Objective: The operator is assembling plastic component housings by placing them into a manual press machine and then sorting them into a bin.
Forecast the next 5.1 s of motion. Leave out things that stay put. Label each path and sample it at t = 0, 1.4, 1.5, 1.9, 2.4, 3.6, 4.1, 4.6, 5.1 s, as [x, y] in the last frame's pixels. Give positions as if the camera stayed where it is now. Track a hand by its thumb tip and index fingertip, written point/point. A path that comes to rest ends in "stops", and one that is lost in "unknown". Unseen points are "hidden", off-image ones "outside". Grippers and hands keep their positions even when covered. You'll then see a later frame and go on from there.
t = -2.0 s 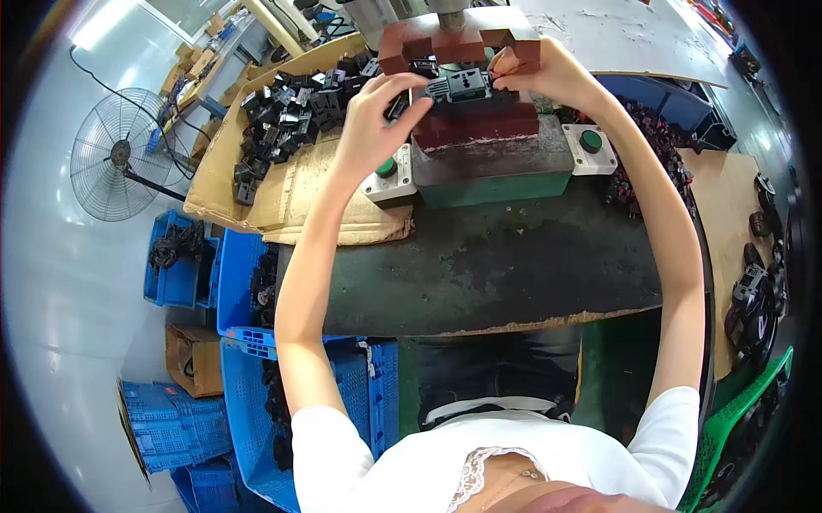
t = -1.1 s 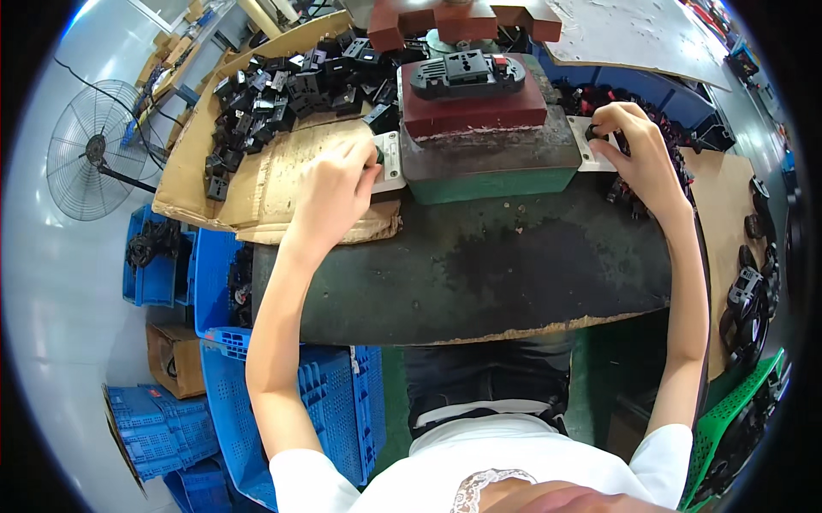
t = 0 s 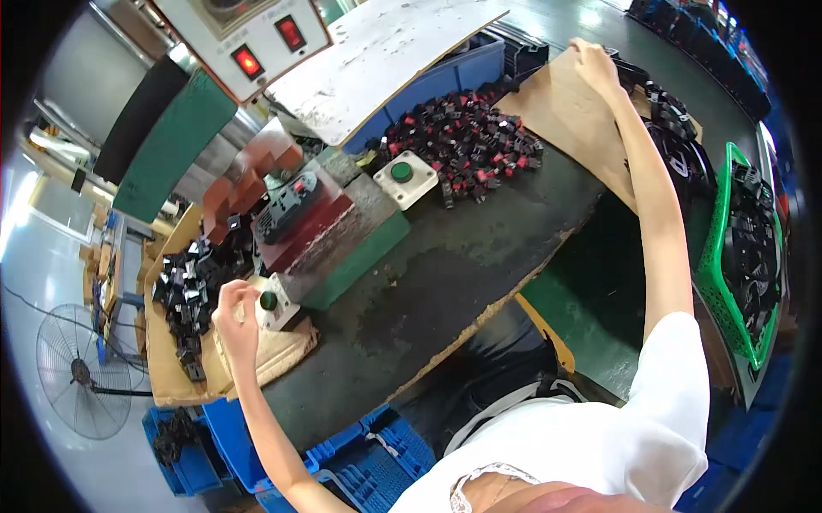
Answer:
black oval power strip housing: [288, 206] [247, 271] [236, 292] [219, 349] [228, 388] hidden hidden hidden hidden
black oval power strip housing: hidden [574, 86] [575, 85] [554, 87] [342, 238] [288, 205] stops
red rocker switch: [301, 189] [253, 252] [240, 278] [224, 341] [222, 374] hidden hidden hidden hidden
left hand: [248, 288]/[246, 287] [272, 295]/[233, 251] [264, 318]/[217, 270] [245, 354]/[196, 340] [254, 391]/[204, 390] [206, 429]/[196, 428] [214, 268]/[190, 248] [197, 249]/[221, 284] [183, 245]/[192, 260]
right hand: [573, 56]/[571, 43] [585, 97]/[585, 89] [587, 93]/[588, 86] [568, 89]/[557, 72] [380, 231]/[335, 229] [414, 136]/[408, 134] [441, 111]/[439, 114] [441, 115]/[440, 116] [450, 137]/[442, 131]

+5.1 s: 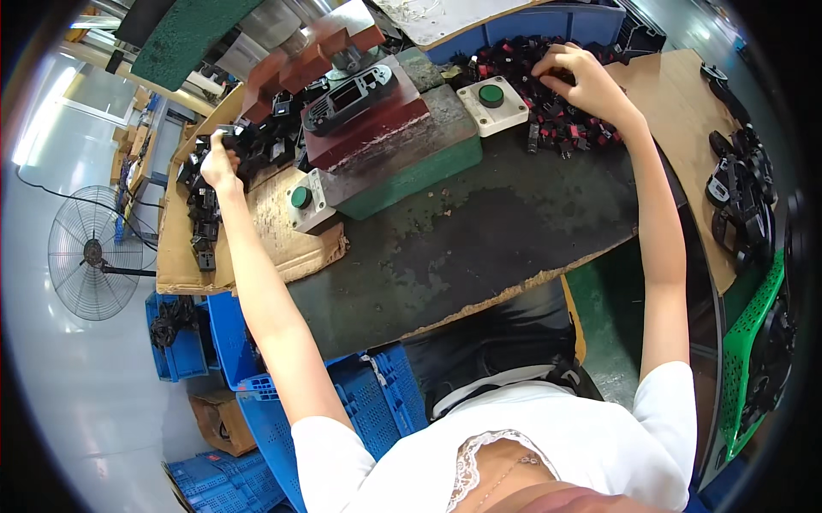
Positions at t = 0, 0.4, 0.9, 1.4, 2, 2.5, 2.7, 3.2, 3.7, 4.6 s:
black socket insert: [231, 137] [279, 123] [336, 88] [331, 90] [348, 89] stops
red rocker switch: hidden hidden hidden [422, 53] [375, 70] stops
left hand: [220, 128]/[227, 145] [259, 134]/[267, 119] [346, 100]/[329, 80] [350, 102]/[327, 80] [359, 97]/[348, 77] [292, 137]/[287, 125] [307, 171]/[302, 162] [314, 194]/[305, 191] [320, 200]/[306, 206] [304, 130]/[288, 111]
right hand: [547, 80]/[541, 71] [558, 92]/[540, 82] [547, 96]/[528, 83] [429, 66]/[417, 51] [383, 71]/[376, 59] [377, 73]/[374, 66] [380, 73]/[374, 62] [380, 73]/[364, 63] [516, 101]/[499, 83] [498, 97]/[495, 88]

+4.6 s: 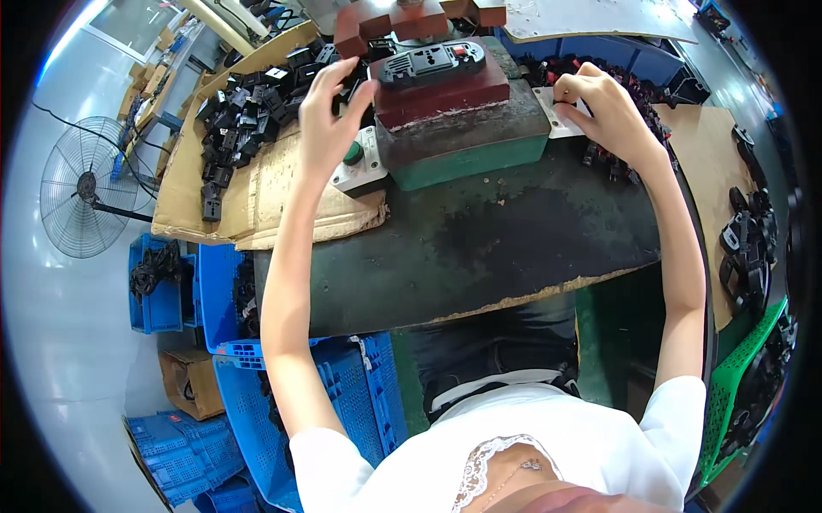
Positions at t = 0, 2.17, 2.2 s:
black oval power strip housing: [432, 64] [431, 233] [430, 233]
black socket insert: [432, 59] [428, 234] [427, 234]
red rocker switch: [460, 53] [473, 225] [471, 226]
left hand: [374, 84]/[357, 62] [410, 254]/[398, 204] [408, 255]/[396, 205]
right hand: [566, 106]/[567, 98] [758, 129]/[763, 134] unknown

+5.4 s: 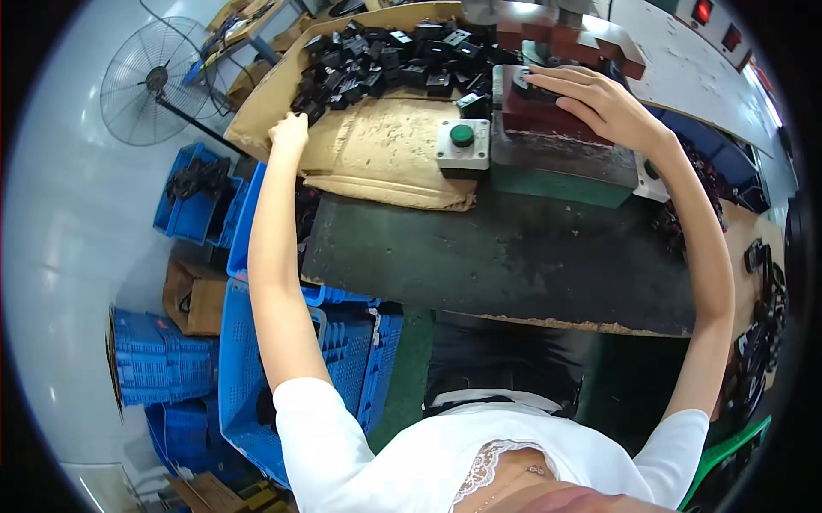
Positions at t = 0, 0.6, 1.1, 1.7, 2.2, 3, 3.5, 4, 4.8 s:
black socket insert: hidden [317, 104] [479, 59] [554, 72] [556, 72] [556, 74] [563, 78] stops
red rocker switch: hidden hidden hidden hidden hidden [637, 125] [582, 82] stops
left hand: [300, 130]/[298, 123] [323, 109]/[317, 94] [489, 67]/[476, 39] [559, 90]/[556, 57] [556, 90]/[562, 59] [554, 91]/[554, 66] [552, 88]/[560, 70] [510, 80]/[510, 60] [462, 149]/[462, 138]
right hand: [560, 101]/[533, 79] [718, 150]/[714, 134] [688, 165]/[688, 157] [678, 156]/[678, 147] [641, 144]/[639, 130] [643, 135]/[645, 118] [590, 88]/[588, 76] [592, 90]/[590, 80] [664, 180]/[667, 173]

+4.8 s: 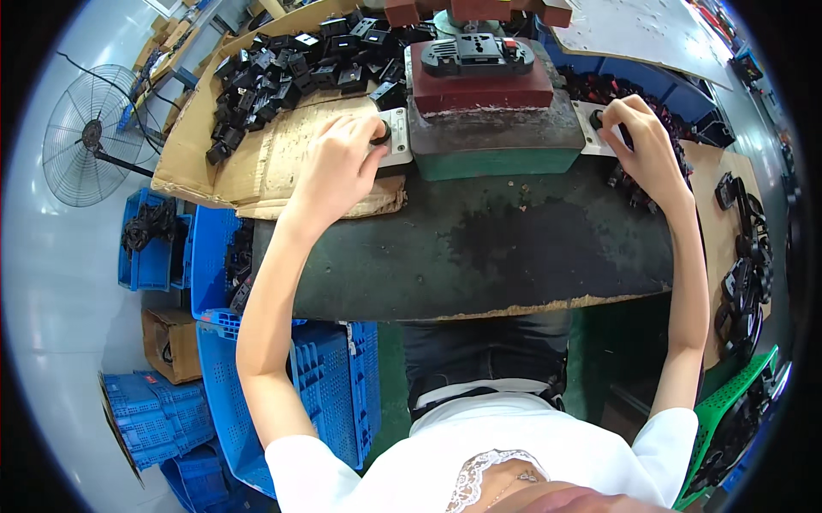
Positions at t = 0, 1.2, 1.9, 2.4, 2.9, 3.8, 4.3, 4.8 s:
black oval power strip housing: [477, 56] [475, 57] [472, 119] [269, 204] hidden hidden hidden hidden
black oval power strip housing: [726, 191] [714, 171] [596, 94] [469, 58] [477, 57] stops
black socket insert: [478, 49] [471, 53] [465, 118] [262, 207] hidden hidden hidden hidden
black socket insert: hidden hidden hidden hidden hidden [307, 84] [287, 55] [410, 32]
red rocker switch: [510, 46] [494, 52] [514, 113] [300, 177] hidden hidden hidden hidden
left hand: [381, 147]/[377, 136] [472, 84]/[453, 40] [461, 149]/[445, 60] [290, 222]/[217, 173] [205, 252]/[153, 248] [314, 91]/[302, 75] [271, 61]/[280, 42] [418, 48]/[408, 16]
right hand: [613, 132]/[615, 124] [706, 169]/[716, 178] [602, 117]/[611, 80] [492, 70]/[467, 47] [591, 76]/[570, 31] [691, 138]/[683, 131] [643, 134]/[643, 127] [609, 79]/[605, 62]

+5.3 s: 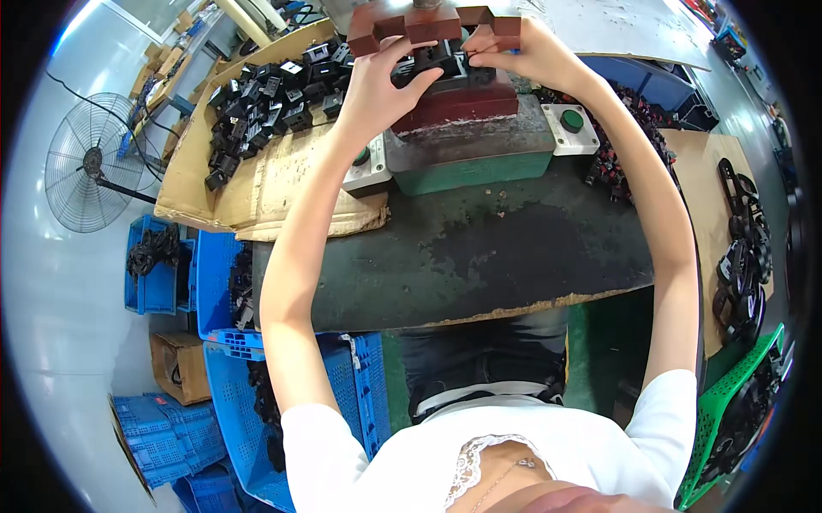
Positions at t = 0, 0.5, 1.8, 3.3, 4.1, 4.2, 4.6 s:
black oval power strip housing: [447, 72] [447, 72] [447, 72] [445, 70] [370, 153] [329, 183] [235, 258]
black oval power strip housing: hidden hidden hidden [707, 171] [516, 98] [452, 95] [442, 70]
black socket insert: [435, 59] [446, 63] [446, 67] [442, 67] [372, 152] [333, 182] [235, 257]
red rocker switch: [467, 56] [469, 61] [475, 62] [473, 63] [418, 130] [374, 155] [249, 227]
left hand: [440, 75]/[429, 43] [443, 76]/[444, 50] [359, 153]/[358, 149] [445, 93]/[425, 51] [375, 181]/[339, 130] [340, 212]/[296, 163] [253, 272]/[212, 251]
right hand: [478, 60]/[472, 49] [477, 62]/[472, 53] [579, 133]/[578, 118] [704, 165]/[708, 149] [542, 130]/[507, 87] [480, 122]/[435, 96] [473, 82]/[443, 56]

